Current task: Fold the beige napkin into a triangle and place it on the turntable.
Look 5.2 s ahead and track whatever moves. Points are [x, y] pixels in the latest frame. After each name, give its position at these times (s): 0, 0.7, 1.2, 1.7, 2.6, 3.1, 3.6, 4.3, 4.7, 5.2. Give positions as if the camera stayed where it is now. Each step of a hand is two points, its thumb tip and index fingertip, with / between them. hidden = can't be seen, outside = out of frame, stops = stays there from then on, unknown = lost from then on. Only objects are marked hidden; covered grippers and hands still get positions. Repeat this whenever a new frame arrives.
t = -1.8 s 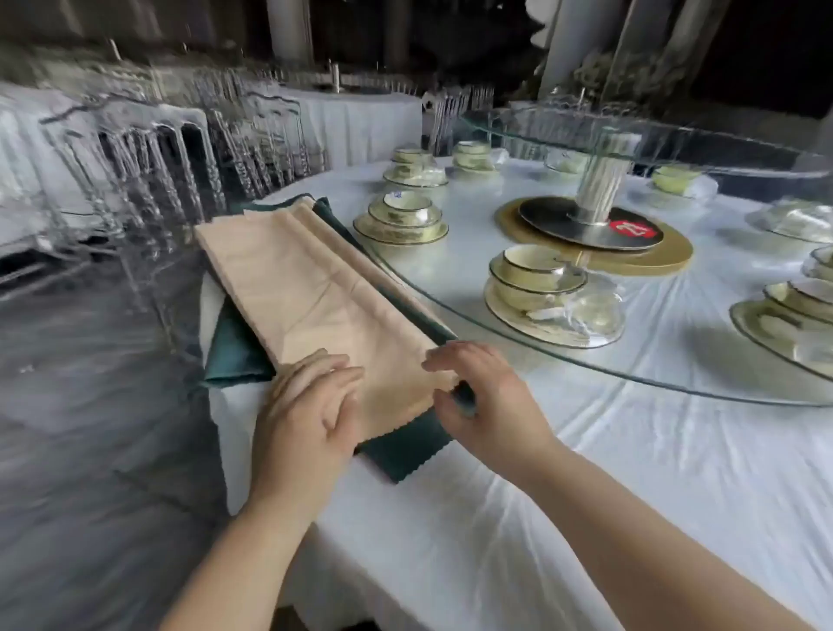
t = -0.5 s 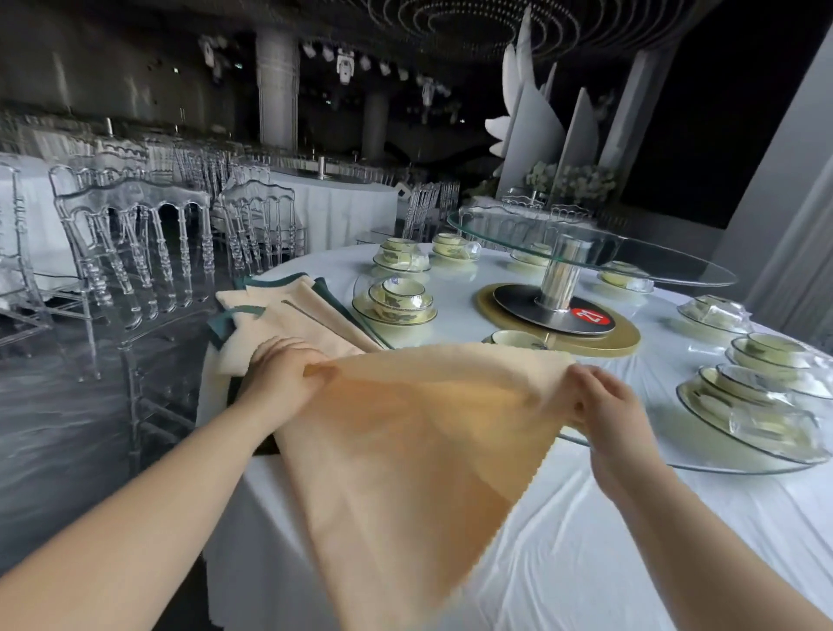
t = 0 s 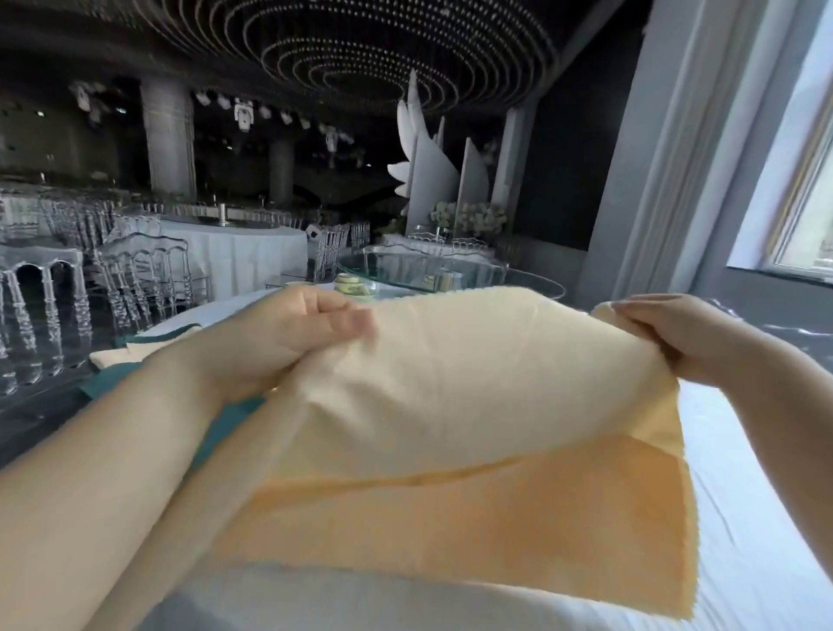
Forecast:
beige cloth napkin: [469, 436] [411, 433] [384, 438] [426, 508] [467, 528] [471, 564] [475, 578] [439, 541] [431, 536] [420, 521]
left hand: [382, 333]/[376, 356] [333, 334]/[324, 341] [437, 482]/[452, 438] [470, 507]/[449, 456] [516, 609]/[508, 526] outside outside/[439, 623] [383, 472]/[368, 493] [384, 628]/[416, 526] [388, 428]/[378, 448]
right hand: [606, 304]/[600, 313] [503, 302]/[495, 309] [479, 341]/[486, 326] [640, 551]/[654, 549] outside/[584, 585] outside outside [530, 495]/[511, 476] [487, 561]/[466, 520] [474, 403]/[474, 412]

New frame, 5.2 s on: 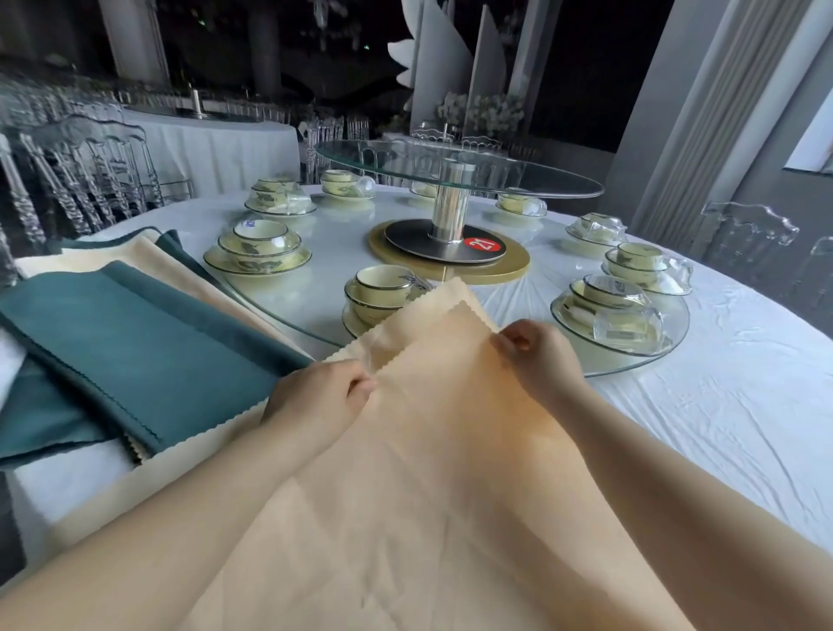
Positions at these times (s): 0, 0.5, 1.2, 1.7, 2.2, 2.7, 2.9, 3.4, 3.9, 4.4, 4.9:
beige cloth napkin: [416, 481] [416, 473] [442, 470] [440, 467] [438, 459] [503, 605] [500, 575] [430, 517] [407, 518] [418, 531] [422, 519]
left hand: [378, 361]/[364, 387] [401, 386]/[400, 362] [424, 585]/[445, 445] [453, 593]/[442, 443] [513, 571]/[470, 574] outside outside/[512, 511] [522, 521]/[518, 513] [540, 542]/[518, 549] [534, 595]/[536, 466] [543, 579]/[528, 529]
right hand: [491, 330]/[489, 341] [486, 305]/[489, 314] [472, 541]/[447, 559] [781, 526]/[769, 492] outside outside outside [536, 356]/[538, 374] [497, 339]/[499, 350] [538, 479]/[527, 475] [646, 481]/[647, 456]

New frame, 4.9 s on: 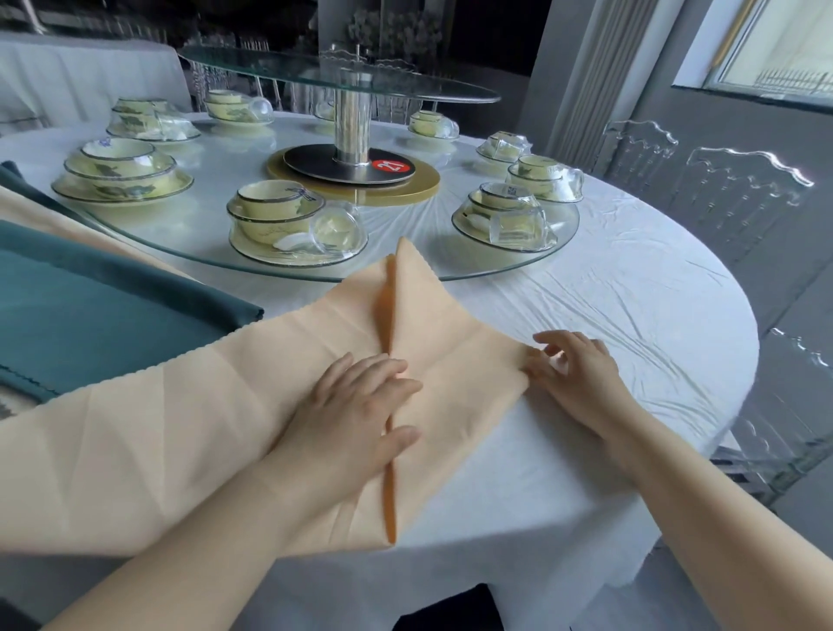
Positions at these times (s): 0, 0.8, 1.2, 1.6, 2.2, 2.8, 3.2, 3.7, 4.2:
beige cloth napkin: [325, 410] [337, 393] [319, 411] [307, 417] [317, 438] [399, 390] [409, 389] [411, 388] [411, 381]
left hand: [424, 428]/[421, 400] [478, 498]/[469, 441] [192, 508]/[230, 462] outside/[67, 450] outside/[35, 425] [372, 293]/[358, 294] [383, 254]/[376, 225] [394, 248]/[390, 223] [427, 453]/[431, 375]
right hand: [524, 350]/[527, 332] [520, 328]/[524, 322] [399, 554]/[402, 509] [397, 550]/[385, 513] [472, 363]/[460, 380] [463, 362]/[449, 358] [463, 358]/[447, 355] stops

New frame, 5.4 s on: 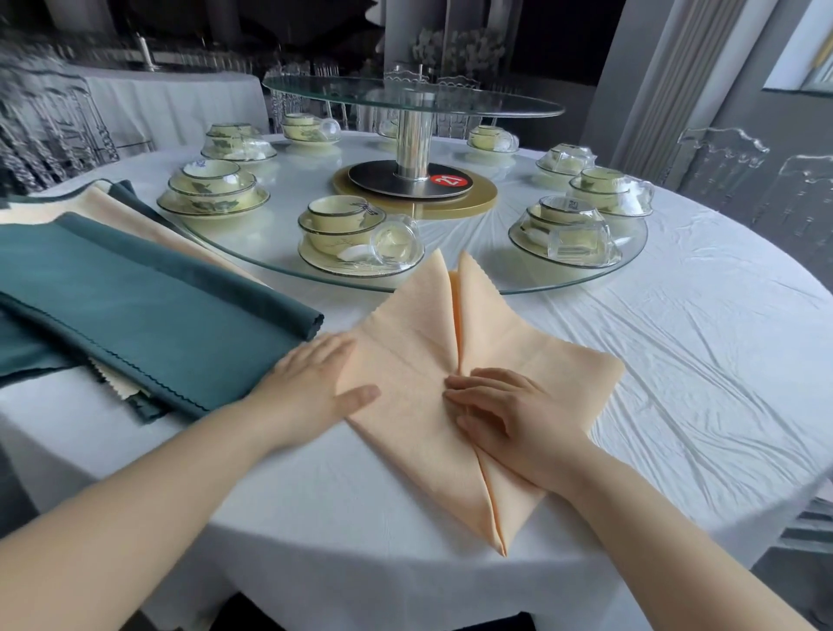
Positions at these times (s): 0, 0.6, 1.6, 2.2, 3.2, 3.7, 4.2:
beige cloth napkin: [462, 384] [460, 391] [458, 386] [465, 389] [465, 384] [550, 359] [500, 457]
left hand: [386, 381]/[358, 327] [499, 553]/[447, 373] [480, 460]/[450, 446] [512, 481]/[471, 466] [426, 461]/[488, 445] [564, 253]/[523, 242] [478, 338]/[482, 349]
right hand: [451, 415]/[440, 402] [453, 414]/[438, 393] [456, 379]/[458, 381] [479, 417]/[475, 397] [550, 444]/[519, 429] [617, 290]/[611, 272] [561, 362]/[558, 373]

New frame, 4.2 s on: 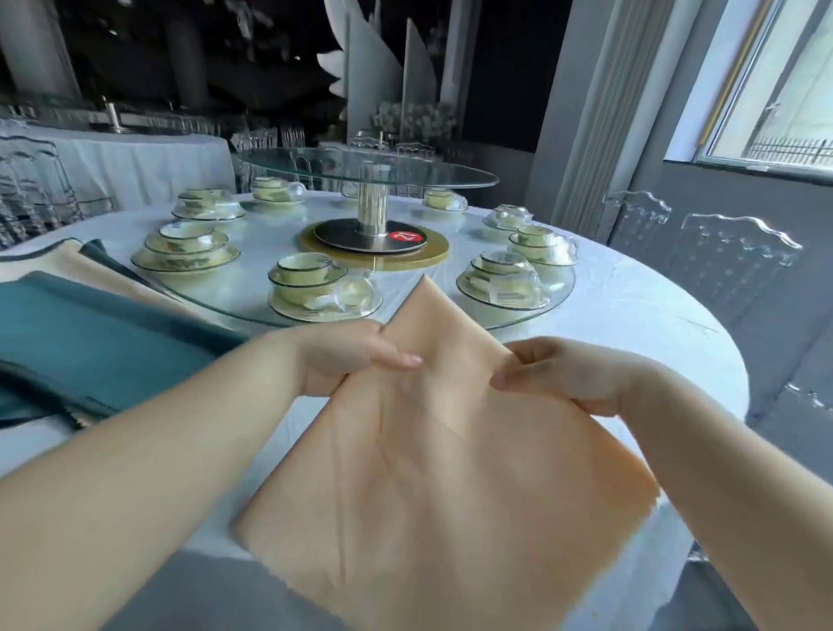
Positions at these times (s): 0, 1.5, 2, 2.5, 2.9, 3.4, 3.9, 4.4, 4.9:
beige cloth napkin: [442, 468] [433, 441] [436, 462] [442, 467] [430, 469] [446, 473] [440, 474] stops
left hand: [421, 370]/[425, 379] [313, 414]/[316, 407] [291, 414]/[310, 406] [416, 415]/[414, 386] [498, 508]/[480, 422] [463, 431]/[451, 385] [460, 445]/[443, 394] [416, 411]/[413, 367] [306, 433]/[275, 389]
right hand: [489, 386]/[484, 394] [537, 403]/[528, 390] [569, 415]/[552, 416] [575, 433]/[549, 427] [526, 413]/[525, 418] [462, 423]/[450, 397] [565, 405]/[567, 380] [425, 431]/[409, 402] [429, 442]/[404, 406]

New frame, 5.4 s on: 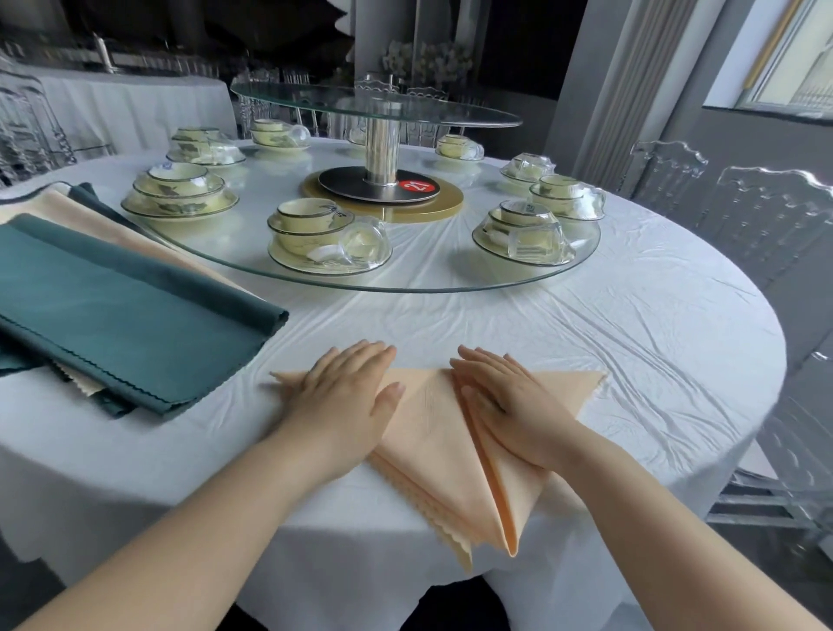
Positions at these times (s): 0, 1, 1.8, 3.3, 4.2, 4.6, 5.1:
beige cloth napkin: [456, 433] [444, 384] [404, 381] [407, 357] [468, 390] stops
left hand: [409, 364]/[397, 323] [387, 344]/[371, 337] [357, 418]/[382, 358] [353, 297]/[353, 293] [624, 434]/[591, 424] [527, 402]/[557, 401] [499, 413]/[515, 361]
right hand: [455, 380]/[438, 349] [499, 327]/[510, 326] [459, 406]/[440, 372] [440, 369]/[417, 338] [605, 397]/[595, 385] [556, 353]/[532, 337] [536, 396]/[509, 351]

